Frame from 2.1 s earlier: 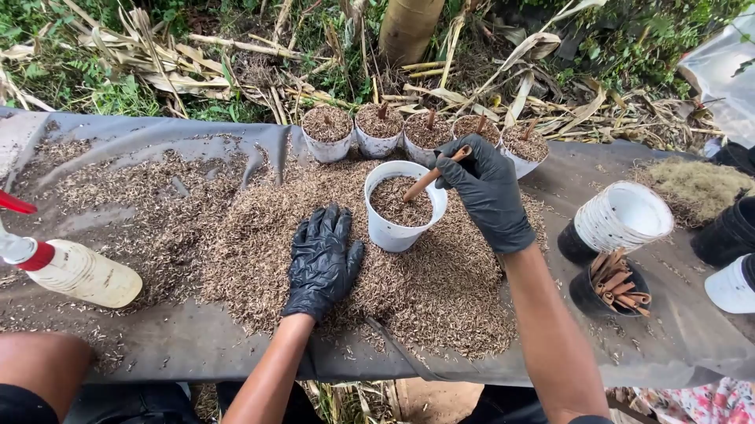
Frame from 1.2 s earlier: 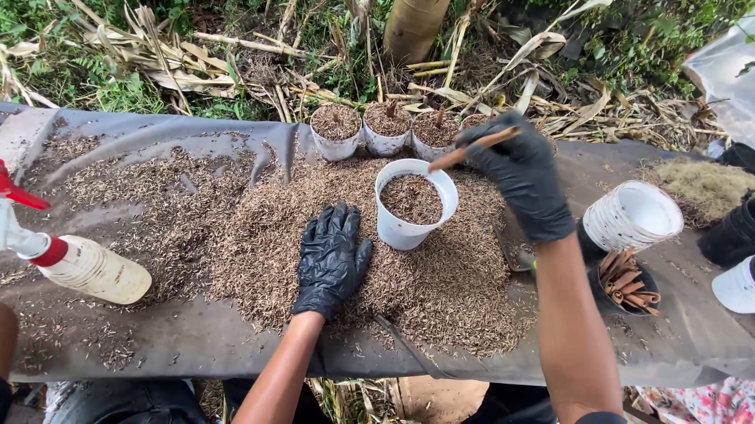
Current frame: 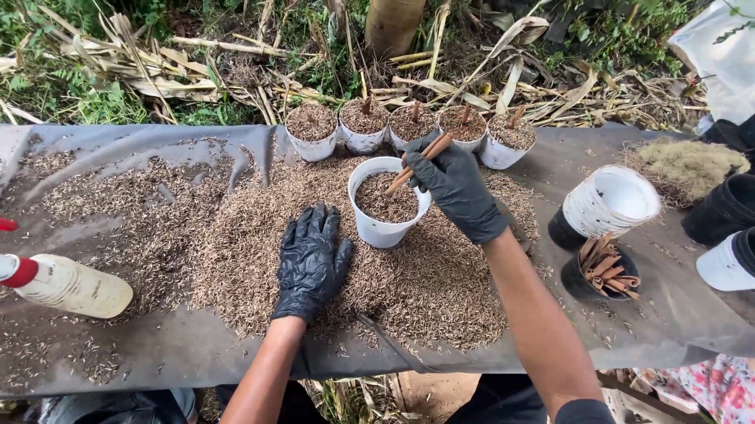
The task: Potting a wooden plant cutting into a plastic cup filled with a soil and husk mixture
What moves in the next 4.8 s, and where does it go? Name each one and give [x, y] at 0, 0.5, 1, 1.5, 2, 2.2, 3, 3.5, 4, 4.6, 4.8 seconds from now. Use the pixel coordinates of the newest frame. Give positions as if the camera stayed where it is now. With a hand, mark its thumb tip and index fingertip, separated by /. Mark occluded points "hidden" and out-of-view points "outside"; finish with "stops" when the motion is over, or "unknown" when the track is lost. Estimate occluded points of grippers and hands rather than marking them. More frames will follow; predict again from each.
brown wooden plant cutting: [418, 164] [411, 171] [411, 176] [406, 179] [403, 178] [400, 180] [394, 184] [397, 182] [392, 185] stops
left hand: [350, 243]/[336, 213] [406, 241]/[367, 187] [399, 246]/[361, 203] [409, 242]/[351, 179] [408, 243]/[364, 181] [409, 242]/[364, 181] [408, 244]/[367, 187] [402, 246]/[343, 181] [406, 249]/[345, 181] stops
right hand: [403, 151]/[402, 146] [396, 164]/[396, 162] [398, 165]/[400, 161] [385, 177]/[387, 174] [378, 173]/[383, 175] [384, 170]/[388, 180] [381, 183]/[378, 174] [378, 173]/[387, 181] [383, 179]/[385, 186] [383, 193]/[388, 194] [378, 186]/[385, 190]

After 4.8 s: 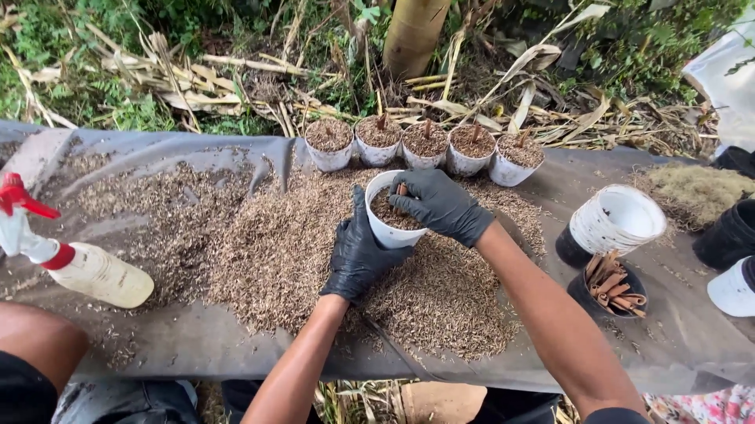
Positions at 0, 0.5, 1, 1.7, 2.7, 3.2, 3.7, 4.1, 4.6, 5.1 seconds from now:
left hand: [417, 253]/[358, 184] [415, 252]/[359, 184] [414, 253]/[360, 185] [412, 251]/[362, 188] [413, 252]/[375, 190] stops
right hand: [388, 193]/[394, 198] [387, 200]/[393, 202] [396, 196]/[397, 186] [399, 205]/[406, 194] [397, 207]/[396, 188] [399, 208]/[404, 199] [395, 209]/[403, 195] [410, 189]/[407, 162] [430, 209]/[434, 209] [419, 201]/[400, 204]

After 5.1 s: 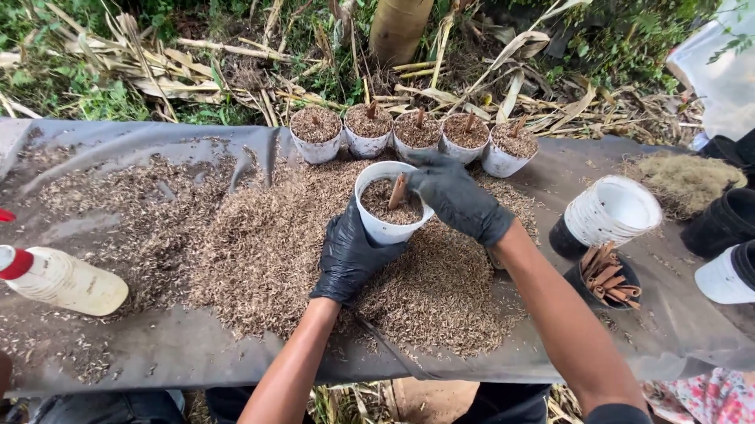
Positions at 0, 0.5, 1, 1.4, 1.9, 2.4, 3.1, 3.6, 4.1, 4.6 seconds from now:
left hand: [413, 247]/[365, 186] [409, 244]/[369, 186] [404, 248]/[374, 211] [400, 233]/[367, 197] [410, 244]/[368, 192] [409, 245]/[371, 193] [405, 245]/[352, 180] [408, 248]/[352, 180] [406, 248]/[353, 181] [409, 248]/[362, 180]
right hand: [414, 193]/[394, 196] [396, 151]/[383, 165] [361, 201]/[390, 204] [362, 243]/[384, 221] [395, 235]/[405, 223] [405, 240]/[412, 210] [445, 205]/[446, 166] [410, 235]/[413, 215] [424, 201]/[429, 197] [420, 120]/[415, 128]

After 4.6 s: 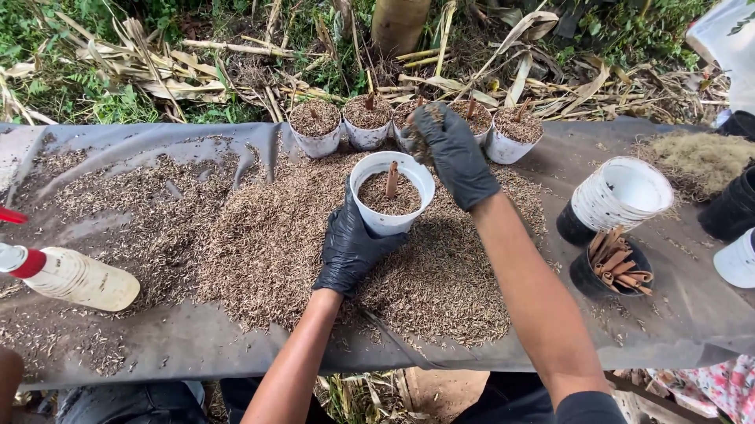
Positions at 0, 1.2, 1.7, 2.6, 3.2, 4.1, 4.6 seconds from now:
white plastic cup of soil mix: [390, 194] [404, 192] [420, 197] [422, 197] [416, 194] [418, 193] [408, 191]
left hand: [408, 240]/[359, 173] [414, 236]/[357, 170] [419, 206]/[406, 140] [484, 237]/[451, 200] [458, 253]/[435, 228] [429, 235]/[417, 188] [470, 233]/[472, 188]
right hand: [414, 109]/[410, 118] [402, 239]/[413, 184] [418, 233]/[438, 159] [424, 221]/[449, 155] [416, 230]/[444, 161] [412, 229]/[421, 177] [403, 235]/[412, 184]

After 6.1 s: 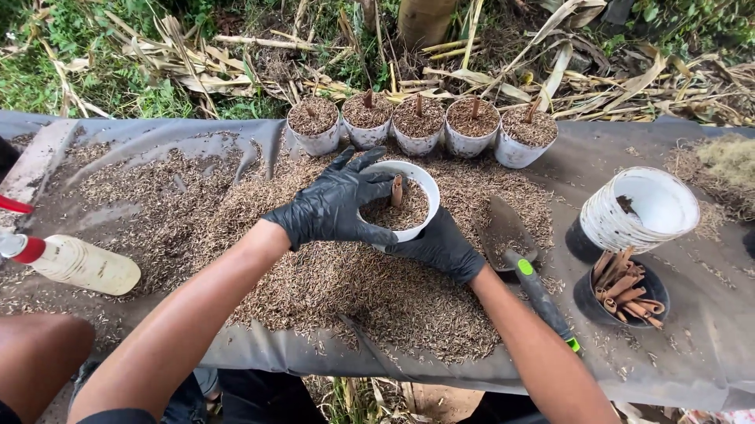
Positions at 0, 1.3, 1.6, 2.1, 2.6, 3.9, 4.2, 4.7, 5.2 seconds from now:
left hand: [403, 246]/[407, 184] [367, 277]/[340, 207] [355, 255]/[350, 221] [304, 158]/[309, 159] [382, 120]/[388, 115] [437, 251]/[433, 210] [410, 214]/[390, 163] [433, 219]/[435, 165] [395, 197]/[390, 176]

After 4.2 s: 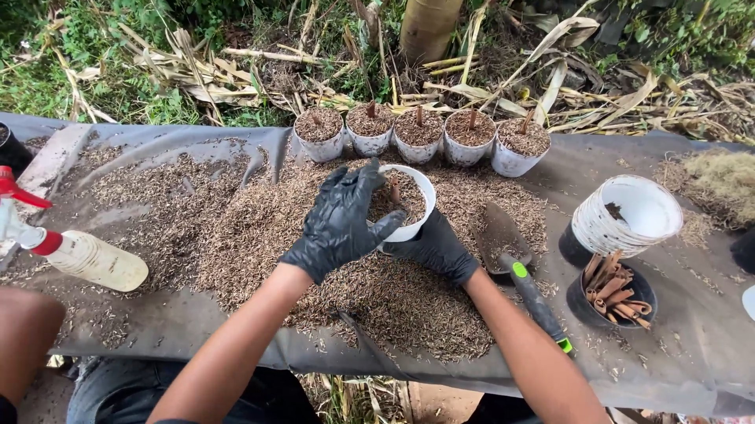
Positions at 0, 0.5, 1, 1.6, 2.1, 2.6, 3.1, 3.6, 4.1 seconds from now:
left hand: [410, 215]/[392, 168] [431, 220]/[434, 170] [396, 198]/[392, 179] [409, 248]/[400, 206] [404, 251]/[396, 226] [401, 235]/[393, 178] [407, 250]/[408, 200] [442, 246]/[438, 187] [412, 233]/[407, 197]
right hand: [391, 243]/[398, 189] [388, 247]/[394, 191] [388, 246]/[393, 183] [397, 246]/[403, 197] [407, 239]/[409, 196] [397, 243]/[405, 186] [396, 247]/[406, 194] [392, 240]/[399, 189] [395, 239]/[401, 188]

